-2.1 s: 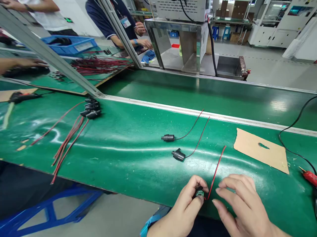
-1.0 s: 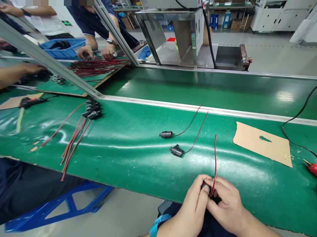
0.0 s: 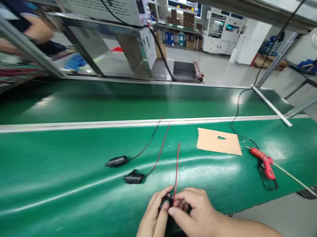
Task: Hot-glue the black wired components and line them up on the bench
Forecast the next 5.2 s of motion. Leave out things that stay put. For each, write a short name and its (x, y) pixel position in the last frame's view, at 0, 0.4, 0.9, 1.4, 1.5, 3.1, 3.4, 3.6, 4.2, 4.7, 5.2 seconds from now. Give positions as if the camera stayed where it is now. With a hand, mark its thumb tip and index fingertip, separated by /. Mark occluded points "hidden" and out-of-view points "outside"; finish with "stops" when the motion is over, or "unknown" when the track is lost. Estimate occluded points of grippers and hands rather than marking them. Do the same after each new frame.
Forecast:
black cylindrical component with red-black wire: (167, 202) (159, 209) (149, 212) (149, 210) (149, 210) (132, 183) (130, 188) (117, 195) (119, 189) stops
black cylindrical component with red-black wire: hidden hidden hidden hidden hidden (13, 173) (61, 176) (102, 162) (164, 199) (166, 216) (175, 214)
right hand: (175, 213)/(173, 209) (173, 209)/(165, 202) (167, 206)/(163, 213) (156, 216)/(156, 225) (157, 215)/(158, 225) unknown

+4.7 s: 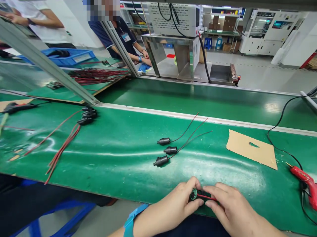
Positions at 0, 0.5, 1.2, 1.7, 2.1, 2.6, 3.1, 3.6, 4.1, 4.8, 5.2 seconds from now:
black cylindrical component with red-black wire: (195, 195) (201, 197) (202, 199) (205, 201) (206, 200) (207, 202) (210, 200) (208, 201) (204, 195) (207, 191) (209, 193)
red hot glue gun: (305, 180) (305, 180) (305, 180) (305, 180) (305, 180) (305, 180) (305, 180) (305, 180) (308, 184) (314, 188) (250, 205)
left hand: (201, 201)/(201, 194) (208, 206)/(207, 202) (209, 205)/(210, 201) (206, 191)/(210, 206) (206, 193)/(212, 200) (205, 199)/(212, 195) (207, 193)/(213, 190) (210, 191)/(217, 195) (205, 182)/(213, 193) (208, 174)/(217, 183) (211, 175)/(221, 184)
right hand: (209, 201)/(199, 194) (215, 196)/(212, 204) (214, 192)/(216, 203) (219, 201)/(212, 202) (215, 220)/(200, 202) (215, 218)/(206, 212) (215, 195)/(201, 173) (212, 197)/(201, 170) (297, 191)/(311, 204) (300, 198)/(292, 197) (250, 217)/(242, 205)

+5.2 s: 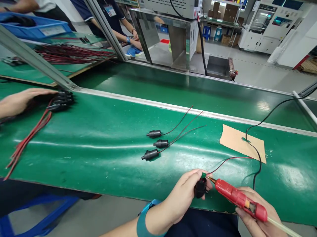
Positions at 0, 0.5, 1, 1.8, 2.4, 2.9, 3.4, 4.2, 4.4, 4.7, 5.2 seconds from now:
red hot glue gun: (240, 199) (232, 198) (231, 195) (232, 195) (233, 198) (231, 197) (231, 197) (235, 195) (262, 195) (275, 189) (303, 175)
left hand: (203, 170)/(212, 179) (204, 171)/(212, 177) (205, 173)/(213, 179) (206, 172)/(214, 183) (207, 172)/(214, 186) (206, 172)/(215, 184) (206, 173)/(214, 181) (207, 174)/(215, 188) (206, 173)/(213, 181) (205, 173)/(212, 179) (202, 176)/(208, 181)
right hand: (239, 210)/(232, 199) (235, 207)/(231, 203) (235, 204)/(233, 205) (239, 204)/(238, 211) (239, 207)/(233, 205) (239, 207)/(234, 205) (239, 207)/(233, 205) (241, 205)/(234, 201) (254, 208)/(252, 194) unknown

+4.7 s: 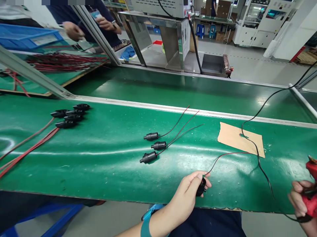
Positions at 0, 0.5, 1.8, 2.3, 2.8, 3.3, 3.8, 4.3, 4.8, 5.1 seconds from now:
black cylindrical component with red-black wire: (201, 186) (198, 187) (195, 190) (198, 189) (198, 191) (196, 189) (200, 190) (201, 184) (202, 180) (202, 180)
red hot glue gun: (271, 182) (296, 166) stops
left hand: (203, 172)/(211, 177) (200, 175)/(208, 180) (195, 185)/(202, 180) (196, 190)/(202, 176) (199, 189)/(203, 177) (198, 187)/(201, 172) (199, 185)/(200, 170) (205, 184)/(210, 175) (204, 179)/(210, 172) (202, 178)/(209, 170)

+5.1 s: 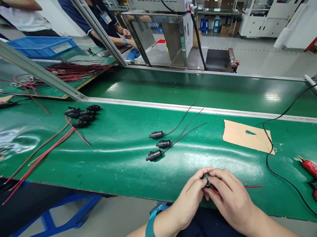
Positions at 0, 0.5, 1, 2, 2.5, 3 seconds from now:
black cylindrical component with red-black wire: (207, 180) (206, 181) (207, 179) (200, 178) (186, 171) (179, 170)
left hand: (206, 178)/(214, 169) (205, 174)/(212, 169) (205, 172)/(212, 171) (203, 175)/(207, 166) (192, 166)/(195, 158) (185, 165)/(190, 159)
right hand: (210, 186)/(206, 179) (213, 188)/(203, 181) (212, 188)/(204, 179) (210, 193)/(206, 183) (205, 184)/(199, 177) (198, 175)/(193, 170)

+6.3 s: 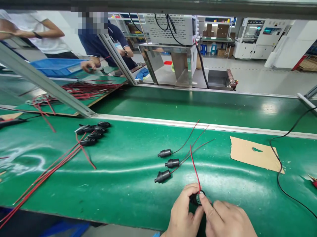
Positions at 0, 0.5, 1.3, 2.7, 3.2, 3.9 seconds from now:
black cylindrical component with red-black wire: (197, 198) (200, 205) (200, 207) (210, 211) (211, 218) (212, 220)
left hand: (198, 198)/(198, 192) (202, 205)/(199, 198) (203, 208)/(201, 202) (212, 206)/(216, 209) (215, 217)/(214, 212) (214, 216)/(216, 217)
right hand: (215, 212)/(200, 193) (207, 229)/(200, 199) (208, 232)/(201, 203) (215, 218)/(209, 200) (215, 224)/(210, 208) (215, 225)/(209, 207)

